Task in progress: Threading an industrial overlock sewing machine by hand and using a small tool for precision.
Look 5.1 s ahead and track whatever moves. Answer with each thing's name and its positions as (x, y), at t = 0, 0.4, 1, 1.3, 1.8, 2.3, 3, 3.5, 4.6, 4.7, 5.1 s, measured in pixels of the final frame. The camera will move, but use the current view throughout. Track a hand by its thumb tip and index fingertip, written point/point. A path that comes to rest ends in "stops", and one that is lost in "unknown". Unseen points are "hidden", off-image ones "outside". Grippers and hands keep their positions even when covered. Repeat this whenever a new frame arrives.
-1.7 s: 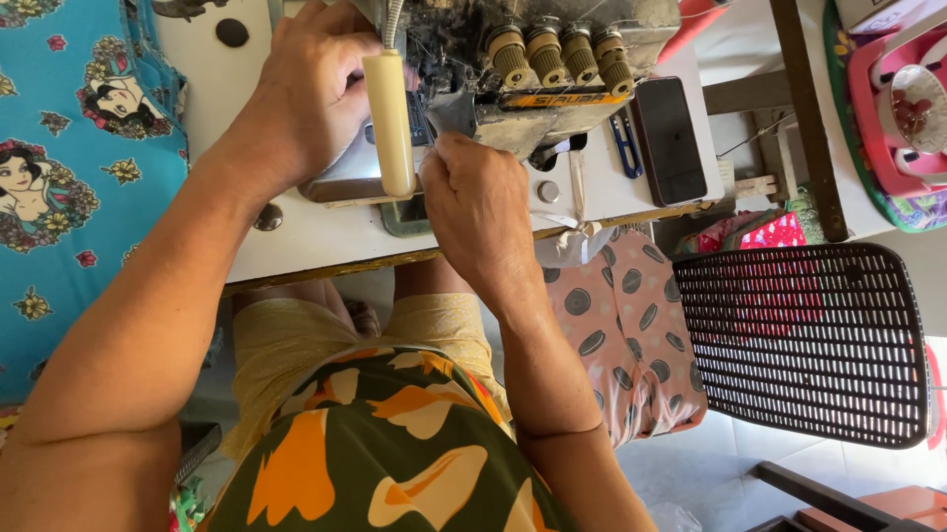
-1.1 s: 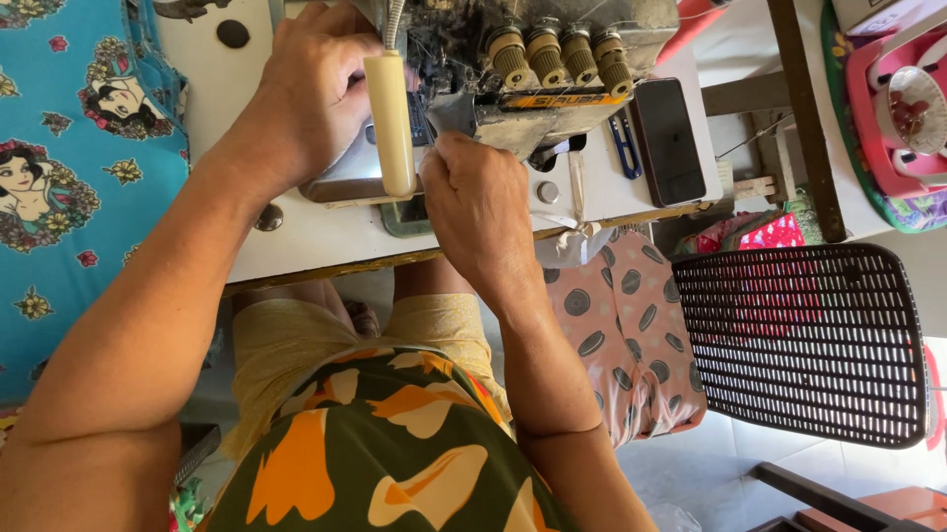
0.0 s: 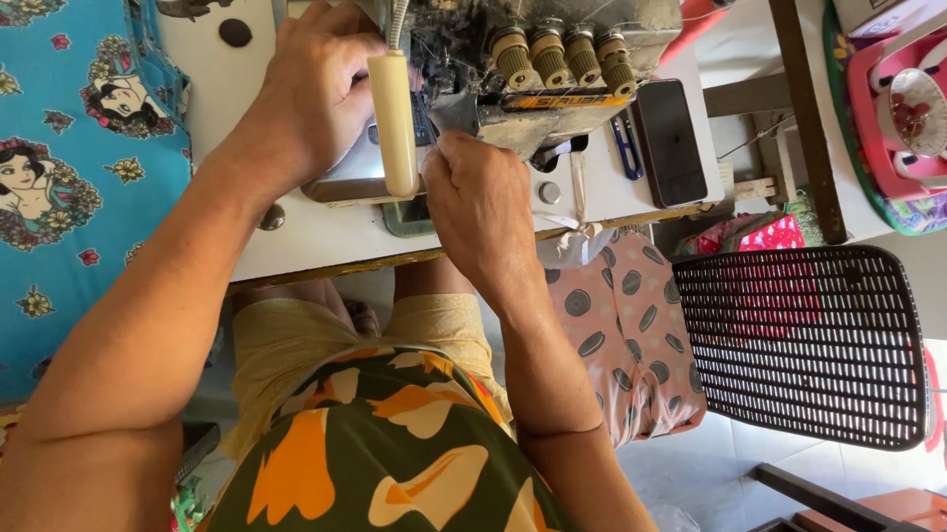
thin metal tweezers: (434, 127) (431, 128) (432, 130) (433, 131) (438, 127) (440, 134) (441, 147) (449, 135) stops
left hand: (389, 74)/(417, 71) (394, 75)/(399, 74) (399, 78)/(407, 77) (398, 79)/(407, 79) (387, 69)/(399, 59) (377, 85)/(393, 80) (414, 91)/(422, 86) (420, 94)/(425, 89) (400, 81)/(426, 94) (403, 78)/(429, 91) (414, 85)/(400, 70)
right hand: (443, 153)/(469, 187) (442, 153)/(470, 186) (445, 160)/(473, 188) (444, 163)/(472, 196) (444, 149)/(469, 190) (453, 170)/(465, 204) (451, 188)/(470, 217) (452, 175)/(475, 205) (460, 168)/(475, 201) (458, 171)/(474, 201) (459, 161)/(484, 198)

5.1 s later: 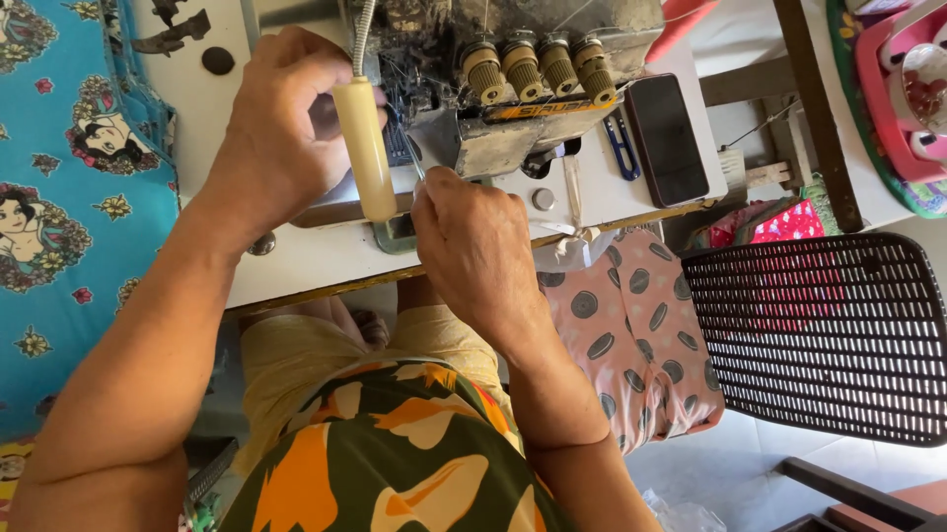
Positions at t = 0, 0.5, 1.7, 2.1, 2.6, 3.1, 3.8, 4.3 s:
left hand: (378, 113)/(362, 99) (379, 107)/(381, 96) (387, 103)/(374, 101) (397, 106)/(365, 96) (346, 110)/(356, 90) (329, 123)/(336, 98) (335, 124)/(378, 94) (329, 124)/(375, 94)

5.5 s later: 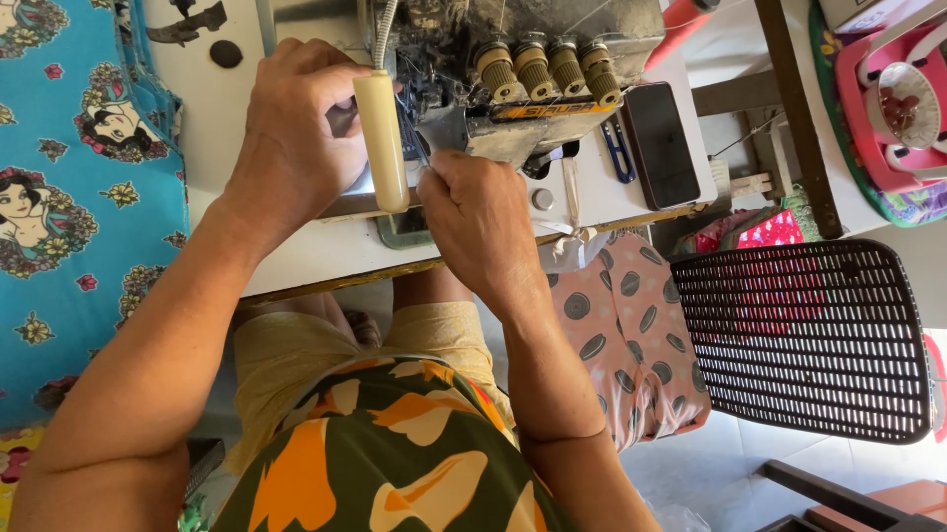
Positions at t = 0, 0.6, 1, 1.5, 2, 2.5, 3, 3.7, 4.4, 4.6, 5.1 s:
left hand: (352, 108)/(388, 84) (348, 109)/(387, 84) (346, 111)/(382, 83) (351, 114)/(387, 82) (358, 114)/(390, 104) (408, 112)/(395, 128) (391, 111)/(409, 121) (366, 121)/(408, 102) (361, 119)/(407, 101) stops
right hand: (439, 180)/(470, 201) (439, 178)/(470, 199) (437, 174)/(468, 200) (436, 172)/(466, 199) (433, 188)/(444, 222) (438, 190)/(444, 215) (439, 189)/(447, 215) (438, 173)/(459, 210) stops

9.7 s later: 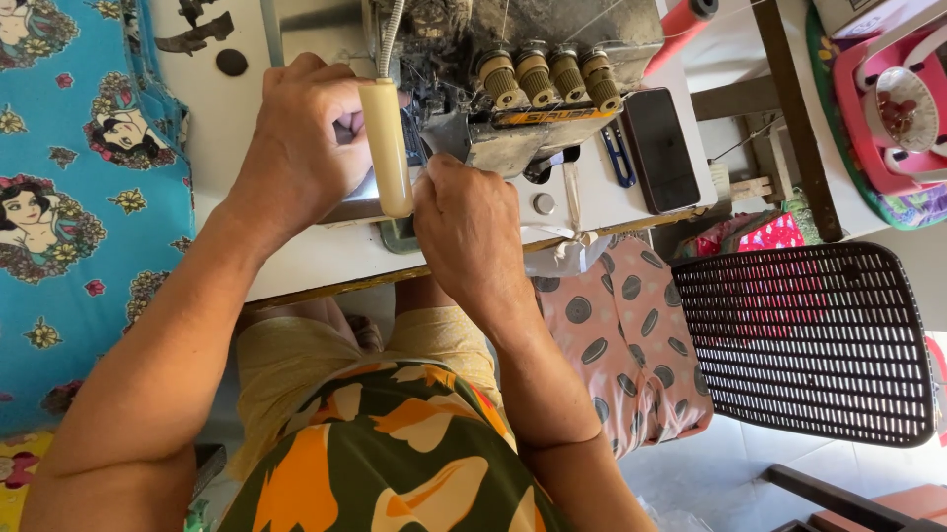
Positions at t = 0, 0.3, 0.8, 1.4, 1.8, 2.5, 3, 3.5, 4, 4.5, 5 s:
thin metal tweezers: (420, 148) (423, 152) (426, 153) (439, 162) (441, 162) (433, 151) stops
left hand: (360, 124)/(406, 109) (362, 121)/(404, 116) (379, 131)/(405, 123) (409, 127)/(421, 109) (413, 122)/(422, 106) (406, 122)/(419, 111) (405, 122)/(418, 111) (398, 121)/(416, 111) (378, 119)/(419, 105) (401, 113)/(413, 107) (383, 113)/(412, 110)
right hand: (435, 178)/(455, 210) (437, 183)/(455, 217) (437, 181)/(458, 217) (449, 190)/(471, 226) (451, 192)/(469, 226) (442, 178)/(462, 213) stops

